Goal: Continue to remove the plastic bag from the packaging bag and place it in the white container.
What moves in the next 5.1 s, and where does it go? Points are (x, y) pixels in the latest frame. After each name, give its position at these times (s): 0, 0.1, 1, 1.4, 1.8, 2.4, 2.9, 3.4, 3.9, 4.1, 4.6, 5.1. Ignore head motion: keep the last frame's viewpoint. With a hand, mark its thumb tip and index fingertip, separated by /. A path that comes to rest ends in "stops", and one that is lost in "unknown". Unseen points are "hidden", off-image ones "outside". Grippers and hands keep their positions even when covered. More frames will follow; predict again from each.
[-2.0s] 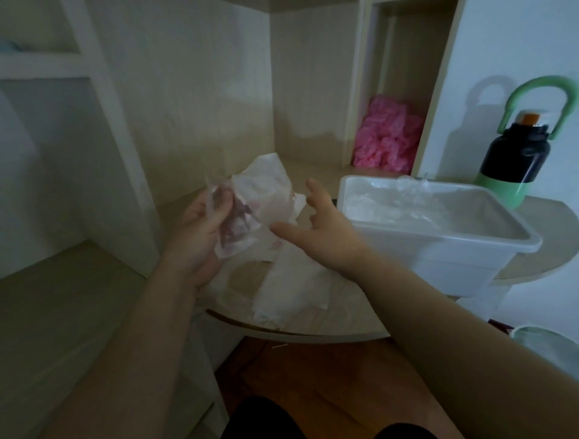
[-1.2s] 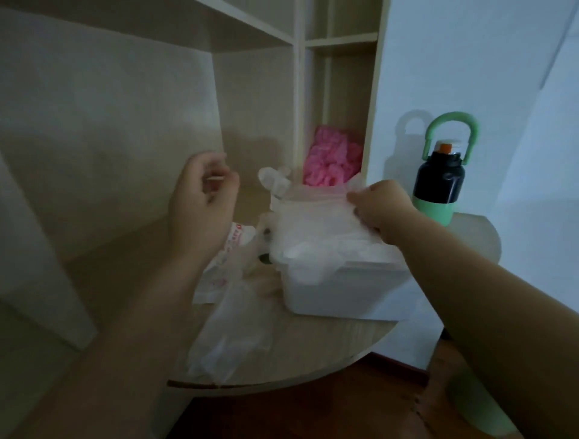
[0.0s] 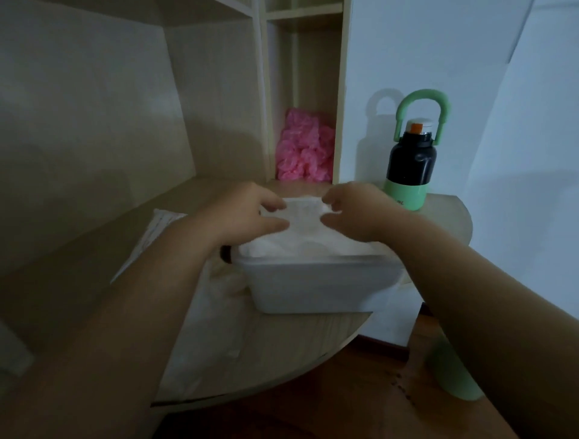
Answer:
thin clear plastic bag: hidden hidden (209, 320) (189, 330) (155, 266) (154, 274) (121, 241) (239, 151) (335, 229) (330, 227) (309, 232) (309, 232)
left hand: (291, 222)/(290, 201) (255, 211)/(257, 195) (206, 350)/(205, 335) (174, 313)/(185, 312) (101, 276)/(119, 285) (132, 232)/(145, 239) (156, 172)/(166, 174) (198, 126)/(200, 129) (298, 239)/(301, 231) (302, 241)/(304, 237) (307, 226)/(306, 217) (226, 364)/(223, 308)
right hand: (319, 214)/(320, 193) (285, 196)/(282, 181) (213, 328)/(221, 285) (210, 314)/(212, 289) (187, 346)/(197, 337) (164, 263)/(162, 233) (164, 200)/(157, 121) (299, 145)/(309, 151) (377, 212)/(383, 206) (345, 214)/(343, 190) (327, 220)/(328, 195) (218, 285)/(208, 269)

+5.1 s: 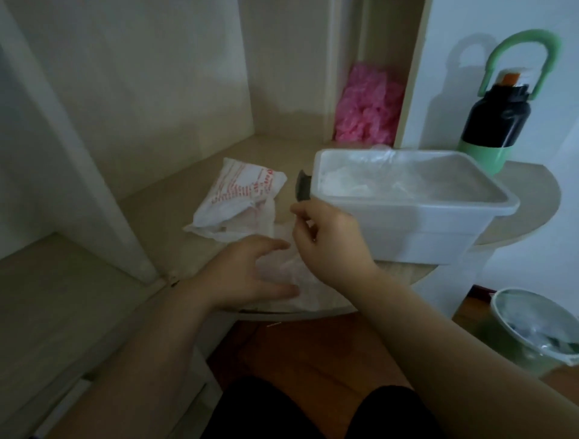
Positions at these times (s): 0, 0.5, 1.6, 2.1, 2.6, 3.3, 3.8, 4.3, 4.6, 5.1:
thin clear plastic bag: (289, 267) (271, 254) (225, 156) (251, 162) (200, 94) (348, 121) (416, 170) (394, 183) (374, 173) (374, 173)
thin clear plastic bag: hidden hidden (264, 268) (264, 268) (264, 268) (264, 268) (264, 268) (264, 268) (264, 268) (280, 259)
left hand: (300, 287)/(294, 243) (272, 226)/(273, 225) (182, 156)/(204, 152) (225, 154)/(221, 154) (183, 74)/(194, 81) (281, 128)/(293, 123) (380, 177)/(380, 158) (371, 202)/(374, 196) (359, 132)/(371, 116) (274, 283)/(277, 274)
right hand: (297, 217)/(287, 203) (309, 254)/(274, 210) (247, 181)/(295, 123) (296, 144)/(291, 123) (277, 160)/(283, 91) (390, 106)/(405, 118) (454, 139)/(467, 129) (407, 210)/(403, 196) (384, 152)/(382, 133) (293, 258)/(289, 233)

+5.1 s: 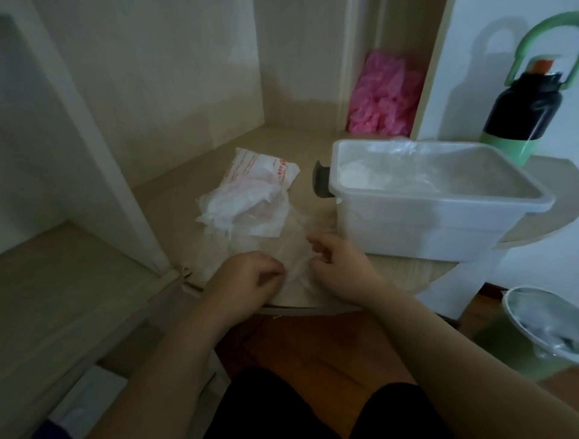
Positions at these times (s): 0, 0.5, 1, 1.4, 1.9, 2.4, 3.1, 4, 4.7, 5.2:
thin clear plastic bag: (294, 253) (259, 224) (255, 230) (254, 252) (253, 220) (330, 143) (462, 159) (390, 152) stops
thin clear plastic bag: (231, 206) (231, 206) (231, 206) (231, 206) (231, 206) (231, 206) (231, 206) hidden (272, 246) (277, 207)
left hand: (287, 277)/(290, 268) (240, 197)/(259, 192) (224, 198)/(254, 199) (233, 203)/(248, 201) (248, 180)/(260, 166) (234, 101)/(224, 85) (402, 181)/(404, 172) (307, 148)/(313, 140) (246, 223)/(255, 229) (226, 205)/(226, 200)
right hand: (307, 253)/(302, 226) (290, 210)/(306, 178) (288, 200)/(282, 198) (294, 225)/(286, 197) (254, 177)/(254, 147) (383, 116)/(385, 138) (458, 126)/(465, 98) (376, 126)/(366, 113) (271, 214)/(275, 194) (241, 177)/(253, 169)

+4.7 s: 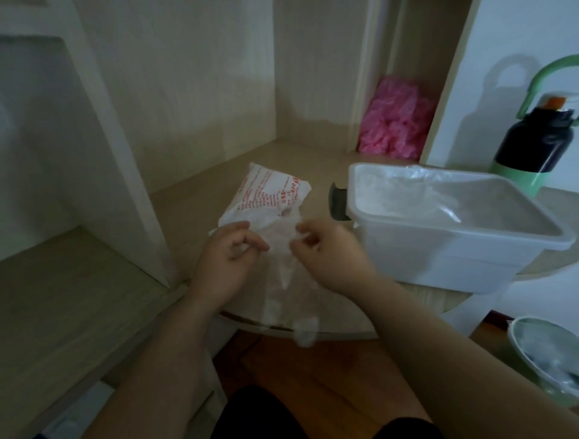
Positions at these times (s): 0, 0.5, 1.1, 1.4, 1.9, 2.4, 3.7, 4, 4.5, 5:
white packaging bag with red print: (267, 199) (267, 199) (267, 199) (267, 199) (267, 199) (267, 199) (271, 207) (276, 214) (274, 214) (279, 212)
thin clear plastic bag: (285, 267) (295, 229) (382, 174) (437, 200) (420, 201) (409, 196) stops
left hand: (261, 242)/(271, 249) (246, 225)/(247, 222) (295, 130)/(284, 112) (427, 189)/(422, 169) (392, 214)/(400, 196) (402, 173)/(410, 163) (264, 215)/(260, 213) (249, 202)/(243, 202) (242, 204)/(248, 219) (242, 210)/(218, 188)
right hand: (286, 235)/(290, 215) (262, 199)/(273, 190) (423, 136)/(438, 113) (484, 175)/(486, 140) (430, 216)/(434, 188) (441, 175)/(443, 160) (282, 219)/(292, 214) (303, 232)/(290, 226) (287, 236)/(281, 211) (310, 222)/(306, 226)

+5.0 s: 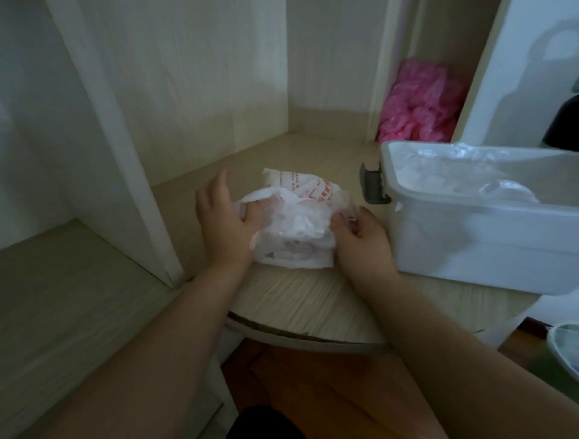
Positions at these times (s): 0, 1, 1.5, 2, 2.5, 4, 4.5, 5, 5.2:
thin clear plastic bag: (299, 226) (296, 238) (279, 233) (340, 178) (409, 110) (471, 168) (478, 176) (466, 195) (480, 175)
left hand: (256, 197)/(227, 172) (262, 211)/(260, 217) (230, 196)/(233, 197) (312, 143)/(325, 137) (362, 69)/(372, 89) (423, 118)/(393, 86) (453, 207)/(450, 205) (427, 216)/(421, 220) (468, 167)/(469, 155)
right hand: (335, 210)/(330, 216) (356, 215)/(339, 233) (329, 263)/(323, 220) (328, 147)/(345, 129) (465, 93)/(486, 81) (536, 162)/(562, 168) (495, 200)/(478, 170) (498, 226)/(479, 206) (493, 176)/(484, 146)

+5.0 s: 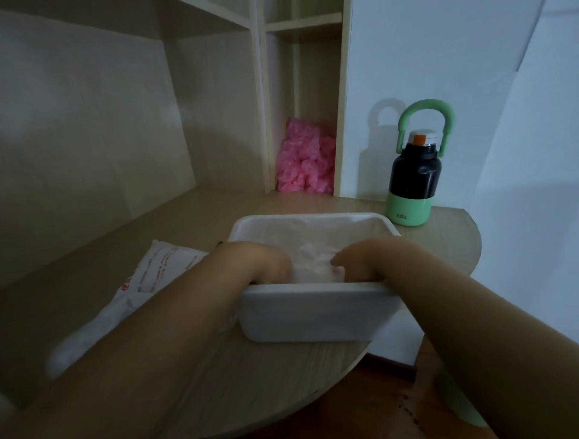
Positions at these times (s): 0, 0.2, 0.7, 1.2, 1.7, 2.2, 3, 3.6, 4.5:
white packaging bag with red print: (152, 276) (152, 276) (152, 276) (152, 276) (152, 276) (152, 276) (164, 293) (123, 312) (123, 312)
thin clear plastic bag: (312, 258) (301, 251) (301, 251) (301, 251) (301, 251) (301, 251) (301, 251) hidden hidden
thin clear plastic bag: hidden hidden (133, 354) (156, 346) (177, 335) (179, 327) (185, 314) (254, 231) (331, 237)
left hand: (285, 281)/(288, 280) (290, 246)/(298, 231) (142, 331)/(118, 263) (145, 353)/(136, 339) (165, 343)/(167, 334) (154, 324)/(158, 322) (135, 336)/(142, 323) (241, 241)/(257, 244) (304, 177)/(317, 174)
right hand: (336, 283)/(330, 262) (313, 250)/(315, 218) (157, 301)/(154, 276) (181, 355)/(186, 337) (208, 329)/(204, 307) (161, 368)/(188, 332) (213, 277)/(201, 291) (301, 235)/(304, 222) (361, 224)/(377, 199)

